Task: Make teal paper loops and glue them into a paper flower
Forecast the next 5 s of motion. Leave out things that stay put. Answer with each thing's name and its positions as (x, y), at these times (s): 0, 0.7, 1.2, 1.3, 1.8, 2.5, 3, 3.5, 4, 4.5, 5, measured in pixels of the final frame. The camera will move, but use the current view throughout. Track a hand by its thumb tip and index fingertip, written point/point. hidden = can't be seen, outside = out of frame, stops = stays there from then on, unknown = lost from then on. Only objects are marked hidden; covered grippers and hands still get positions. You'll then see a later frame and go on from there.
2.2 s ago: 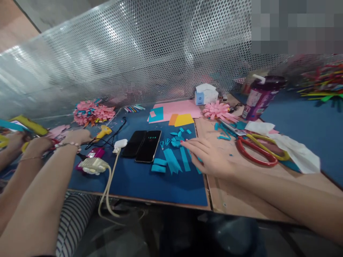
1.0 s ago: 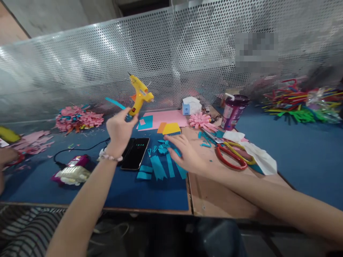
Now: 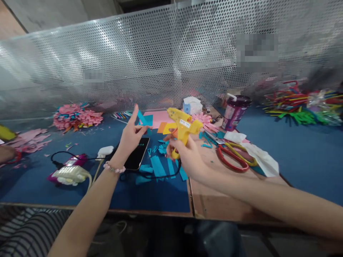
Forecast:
yellow hot glue gun: (183, 128) (176, 136) (146, 161) (165, 159) (180, 130) (167, 165) (180, 157) stops
teal paper strip: (141, 118) (148, 129) (137, 126) (139, 126) (141, 125) (147, 128) (151, 134) stops
left hand: (149, 126)/(138, 109) (153, 130)/(150, 131) (140, 129)/(135, 130) (142, 130)/(138, 131) (143, 129)/(139, 130) (152, 135)/(149, 137) (155, 139)/(151, 140) stops
right hand: (171, 139)/(172, 134) (168, 141)/(165, 142) (131, 169)/(127, 173) (151, 167)/(151, 169) (170, 135)/(170, 137) (158, 171)/(154, 174) (173, 163)/(171, 169) (170, 166)/(176, 179) (170, 167)/(176, 177) stops

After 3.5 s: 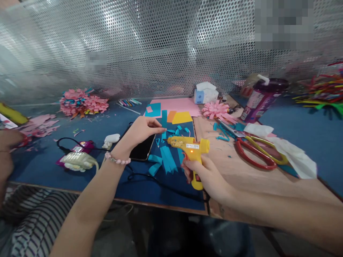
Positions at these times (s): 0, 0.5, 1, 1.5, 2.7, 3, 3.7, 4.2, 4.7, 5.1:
yellow hot glue gun: (193, 152) (193, 153) (194, 152) (193, 152) (199, 148) (193, 151) hidden hidden (107, 123) (107, 123)
teal paper strip: (164, 124) (164, 125) (163, 123) (163, 123) (161, 122) (161, 121) (102, 85) (111, 89) (163, 111) (198, 143)
left hand: (167, 130)/(163, 132) (167, 130)/(162, 131) (167, 130)/(162, 132) (166, 129)/(162, 131) (165, 129)/(161, 129) (164, 128)/(160, 129) (118, 89)/(113, 103) (128, 97)/(121, 105) (168, 123)/(163, 124) (199, 155)/(193, 156)
right hand: (184, 159)/(191, 175) (184, 161)/(191, 172) (185, 161)/(191, 171) (185, 161)/(190, 169) (189, 155)/(190, 161) (186, 160)/(190, 170) unknown

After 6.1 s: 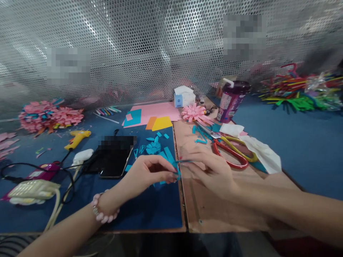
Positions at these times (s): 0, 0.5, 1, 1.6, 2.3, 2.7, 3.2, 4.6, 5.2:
teal paper strip: (179, 167) (179, 158) stops
left hand: (176, 176)/(175, 172) (174, 169)/(172, 168) (173, 164)/(172, 163) (174, 162)/(172, 162) (175, 163)/(172, 162) (174, 162)/(172, 161) (174, 162)/(172, 161) (174, 164)/(172, 163) (174, 164)/(173, 160)
right hand: (187, 163)/(180, 162) (186, 160)/(180, 160) (184, 162)/(178, 159) (183, 162)/(178, 164) (182, 164)/(180, 154) (182, 164)/(180, 152) (183, 163)/(181, 155) (182, 164)/(180, 154) (183, 163)/(181, 159)

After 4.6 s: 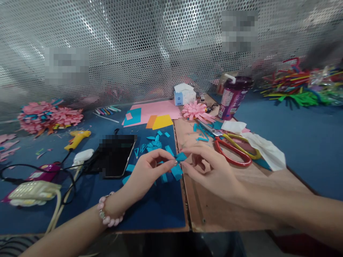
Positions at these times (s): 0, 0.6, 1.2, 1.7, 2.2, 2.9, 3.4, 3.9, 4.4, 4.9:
teal paper strip: (181, 157) (181, 158) (179, 159) (177, 160) (177, 161) (176, 161) (177, 160) (177, 163) stops
right hand: (184, 163)/(182, 153) (184, 162)/(183, 158) (184, 162)/(183, 160) (186, 162)/(186, 162) (186, 164)/(185, 163) (186, 167)/(182, 161) (186, 167)/(183, 160) (187, 167)/(189, 166) stops

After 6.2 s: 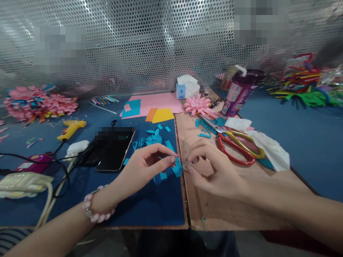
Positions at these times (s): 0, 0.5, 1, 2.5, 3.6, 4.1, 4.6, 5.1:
teal paper strip: (180, 161) (180, 158) (179, 157) (171, 151) (173, 153) (174, 156) (172, 151) (175, 156)
left hand: (173, 158)/(174, 158) (174, 158)/(175, 158) (172, 156)/(174, 156) (167, 146)/(167, 150) (171, 153)/(170, 151) (173, 158)/(173, 152) (170, 153)/(168, 147) (169, 154)/(171, 152)
right hand: (190, 166)/(190, 162) (187, 166)/(185, 160) (187, 166)/(185, 160) (195, 142)/(187, 145) (189, 160)/(181, 152) (185, 158)/(186, 163) (180, 163)/(178, 157) (184, 162)/(182, 161)

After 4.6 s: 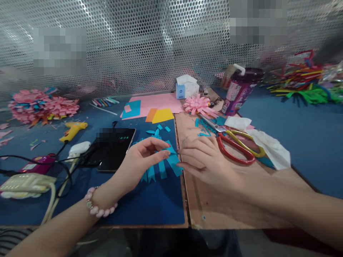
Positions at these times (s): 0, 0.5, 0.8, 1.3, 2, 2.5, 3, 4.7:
teal paper strip: (171, 151) (174, 155) (174, 156) (173, 158) (163, 150) (127, 189) stops
teal paper strip: (175, 162) (175, 162) (175, 162) (175, 162) (175, 162) (175, 162) (171, 162) (67, 112)
left hand: (169, 152)/(167, 147) (168, 153)/(170, 151) (173, 157)/(174, 154) (168, 151)/(167, 148) (157, 151)/(158, 144) (122, 188)/(126, 181) (119, 180)/(123, 174) (71, 107)/(74, 104)
right hand: (179, 163)/(178, 156) (183, 161)/(182, 161) (183, 164)/(183, 166) (188, 159)/(181, 156) (183, 159)/(180, 145) (186, 157)/(176, 155) (182, 166)/(172, 161) (185, 180)/(177, 176)

